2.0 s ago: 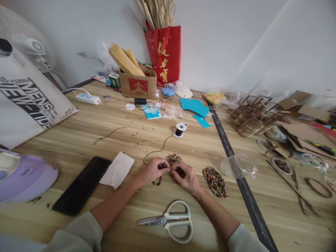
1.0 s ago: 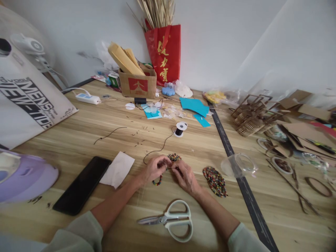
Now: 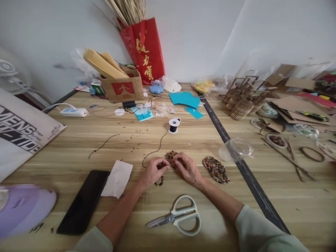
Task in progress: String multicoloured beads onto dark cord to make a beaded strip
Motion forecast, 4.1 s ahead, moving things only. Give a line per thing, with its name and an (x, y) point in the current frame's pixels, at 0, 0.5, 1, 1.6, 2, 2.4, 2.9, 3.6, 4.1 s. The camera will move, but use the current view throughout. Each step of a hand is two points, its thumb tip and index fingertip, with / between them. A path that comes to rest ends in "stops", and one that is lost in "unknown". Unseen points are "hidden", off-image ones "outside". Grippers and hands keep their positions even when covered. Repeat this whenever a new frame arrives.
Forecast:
partly strung multicoloured bead strand: (161, 183) (161, 182) (163, 180) (164, 180) (166, 179) (165, 181) (165, 175) (164, 181) (163, 182)
right hand: (176, 161)/(173, 161) (178, 162)/(175, 162) (177, 166)/(175, 168) (176, 167)/(175, 168) (177, 167)/(175, 168) (178, 167)/(176, 168) (178, 166)/(176, 166) stops

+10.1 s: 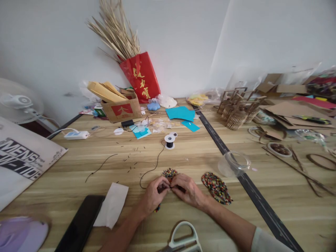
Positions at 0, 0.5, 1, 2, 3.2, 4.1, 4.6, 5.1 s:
right hand: (172, 188)/(171, 190) (171, 191)/(171, 192) (173, 190)/(172, 193) (173, 189)/(172, 192) (177, 182)/(177, 187) (174, 189)/(175, 191) (175, 187)/(173, 188) (174, 188)/(172, 189)

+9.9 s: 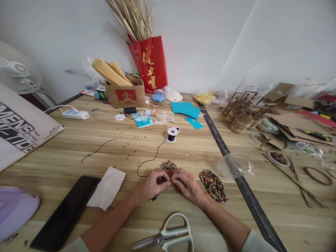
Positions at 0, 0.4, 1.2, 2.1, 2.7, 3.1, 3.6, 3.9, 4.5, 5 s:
right hand: (174, 180)/(171, 183) (174, 180)/(171, 183) (180, 170)/(179, 174) (172, 179)/(169, 180) (170, 180)/(170, 181) (170, 180)/(170, 181) (174, 178)/(172, 180) (173, 179)/(171, 180) stops

